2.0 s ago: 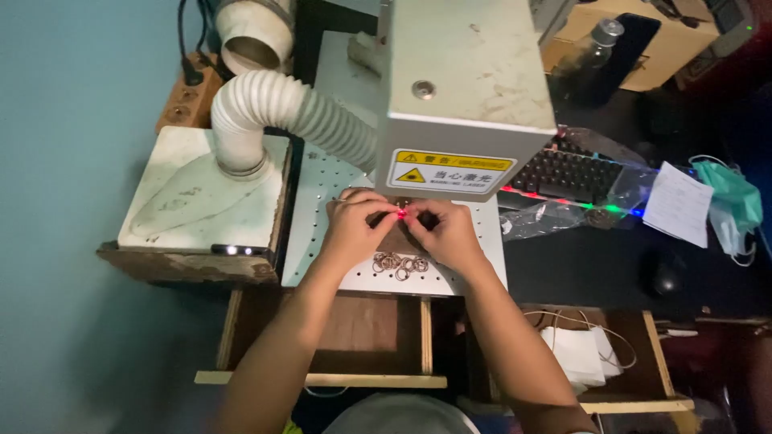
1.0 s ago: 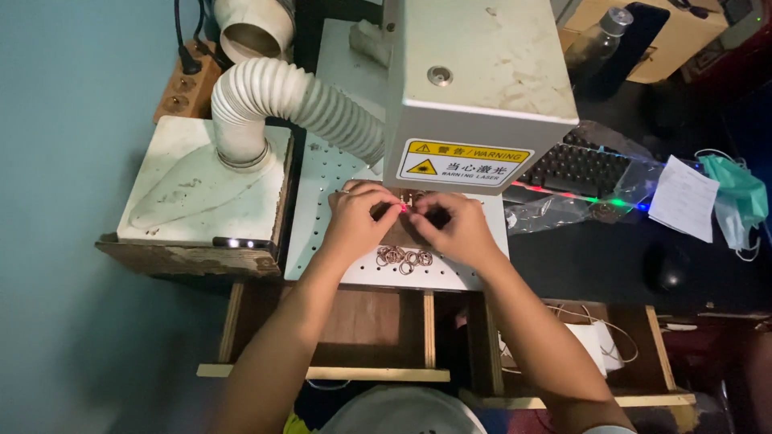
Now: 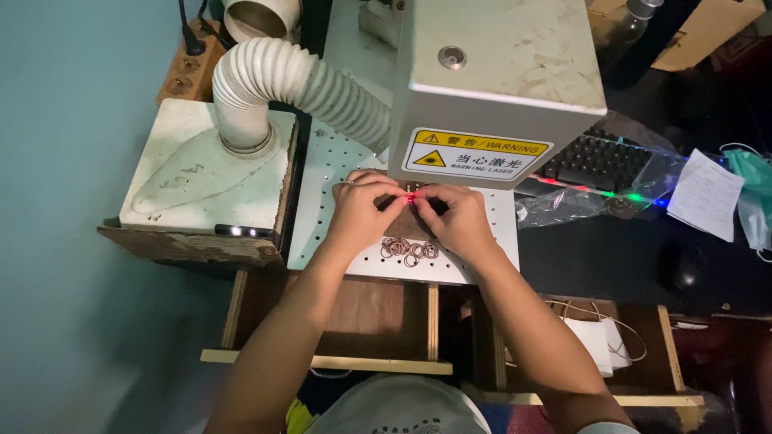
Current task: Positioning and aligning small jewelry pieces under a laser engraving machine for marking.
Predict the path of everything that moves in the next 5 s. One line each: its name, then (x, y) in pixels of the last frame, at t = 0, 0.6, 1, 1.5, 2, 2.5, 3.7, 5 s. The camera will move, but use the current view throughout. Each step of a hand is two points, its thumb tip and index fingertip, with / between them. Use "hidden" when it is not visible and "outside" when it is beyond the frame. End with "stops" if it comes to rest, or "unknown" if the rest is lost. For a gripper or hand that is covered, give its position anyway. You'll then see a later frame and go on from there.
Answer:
left hand: (404, 200)/(405, 196) (378, 236)/(358, 191) (380, 236)/(361, 195) (381, 235)/(362, 196) (378, 236)/(362, 197) (383, 235)/(360, 192) (374, 235)/(359, 193) (376, 236)/(365, 197)
right hand: (418, 202)/(415, 195) (447, 250)/(461, 208) (447, 246)/(457, 209) (448, 246)/(459, 208) (448, 246)/(458, 210) (449, 249)/(458, 209) (419, 195)/(414, 192) (440, 251)/(437, 249)

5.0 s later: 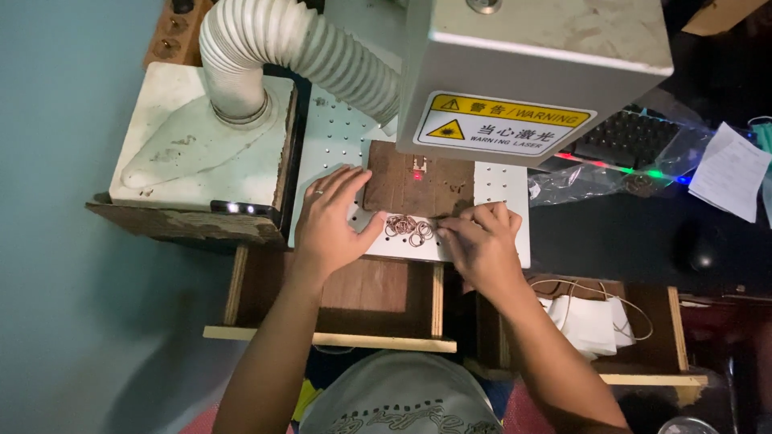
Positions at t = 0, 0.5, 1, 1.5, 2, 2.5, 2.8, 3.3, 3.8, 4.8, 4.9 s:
small rose-gold ring: (440, 229) (450, 221) (424, 217) (419, 177) (418, 175) (425, 180) (428, 176) (428, 176) (429, 178) (421, 175) (421, 175)
left hand: (381, 214)/(369, 173) (396, 217)/(398, 207) (416, 218)/(415, 216) (403, 175)/(402, 166) (408, 176)/(409, 172) (417, 177)/(416, 173) (424, 172)/(426, 164) (431, 163)/(430, 159) (423, 172)/(425, 166) (406, 176)/(408, 162) (394, 182)/(395, 169)
right hand: (448, 230)/(445, 228) (453, 222)/(458, 210) (426, 223)/(434, 221) (431, 178)/(434, 174) (427, 181)/(429, 175) (432, 179)/(429, 172) (430, 180)/(427, 173) (428, 177)/(429, 171) (432, 181)/(433, 176) (437, 174)/(441, 172) (468, 178)/(476, 167)

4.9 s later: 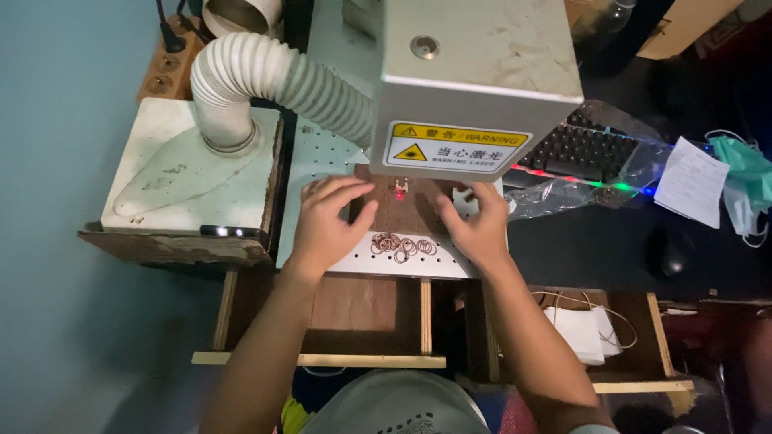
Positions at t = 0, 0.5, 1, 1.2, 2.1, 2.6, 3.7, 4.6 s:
left hand: (374, 202)/(374, 189) (368, 232)/(353, 189) (368, 232)/(353, 188) (368, 232)/(353, 188) (369, 231)/(352, 189) (370, 231)/(352, 188) stops
right hand: (445, 196)/(451, 186) (434, 243)/(447, 200) (434, 243)/(447, 201) (434, 243)/(447, 201) (433, 243)/(446, 201) (434, 244)/(447, 201) (405, 192)/(401, 187) (435, 252)/(430, 246)

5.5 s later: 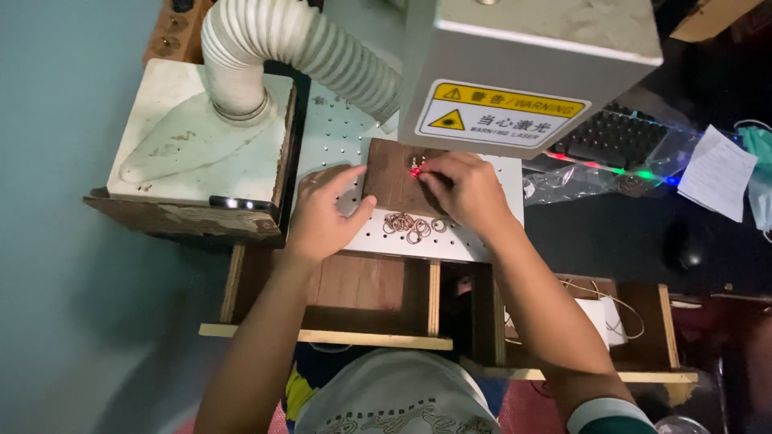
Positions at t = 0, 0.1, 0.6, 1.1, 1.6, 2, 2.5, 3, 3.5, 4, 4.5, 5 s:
left hand: (371, 197)/(366, 166) (373, 198)/(369, 172) (408, 179)/(407, 167) (408, 173)/(408, 169) (409, 174)/(408, 171) (381, 202)/(365, 160) (382, 213)/(365, 165) (382, 217)/(366, 166) (384, 219)/(364, 167) (382, 219)/(364, 168) (380, 223)/(357, 165) (383, 225)/(358, 163)
right hand: (425, 175)/(422, 170) (429, 176)/(422, 169) (429, 176)/(434, 172) (427, 178)/(428, 171) (423, 176)/(422, 170) (451, 207)/(467, 171) (447, 218)/(458, 176) (447, 218)/(457, 172) (450, 219)/(458, 173) (451, 217)/(457, 173) stops

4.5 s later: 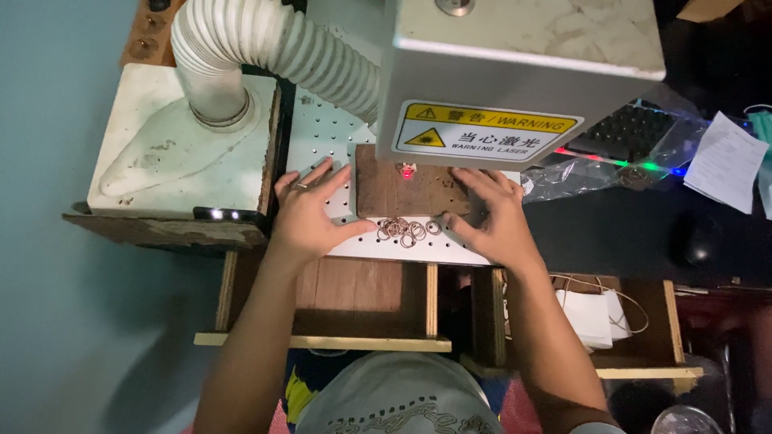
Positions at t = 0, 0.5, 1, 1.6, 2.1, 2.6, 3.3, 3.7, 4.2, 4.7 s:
small rose-gold ring: hidden hidden hidden hidden hidden (430, 227) (407, 177) stops
left hand: (373, 229)/(348, 168) (376, 231)/(348, 166) (377, 231)/(348, 168) (373, 222)/(365, 179) (368, 217)/(364, 178) (368, 218)/(364, 179) (372, 216)/(363, 185) (388, 193)/(383, 172) (398, 178)/(398, 170) (399, 175)/(400, 173)
right hand: (449, 222)/(455, 173) (450, 219)/(458, 173) (452, 214)/(461, 173) (409, 175)/(410, 175) (451, 178)/(445, 172) (445, 234)/(433, 232) (415, 180)/(414, 177) (420, 179)/(421, 170) stops

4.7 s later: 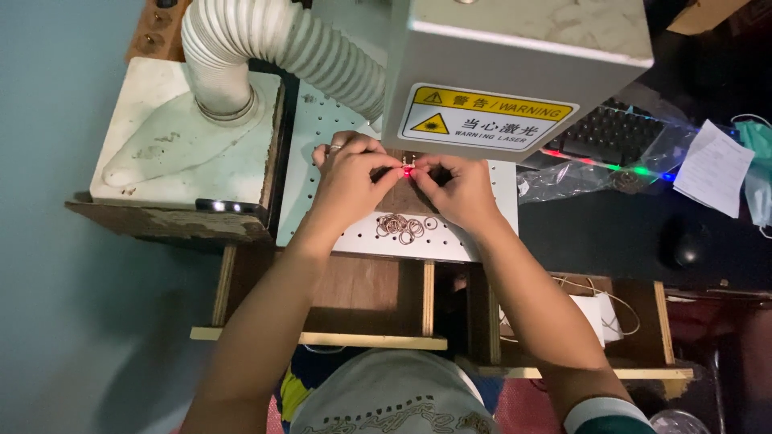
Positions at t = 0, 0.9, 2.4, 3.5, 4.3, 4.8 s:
small rose-gold ring: (431, 223) (431, 223) (431, 223) (431, 223) (431, 226) (448, 198)
left hand: (398, 171)/(399, 169) (366, 213)/(354, 168) (368, 215)/(346, 159) (360, 211)/(341, 157) (360, 208)/(342, 155) (368, 202)/(368, 191)
right hand: (418, 174)/(416, 166) (449, 217)/(453, 179) (453, 213)/(464, 181) (414, 181)/(413, 167) (436, 238)/(432, 231) (450, 202)/(444, 201)

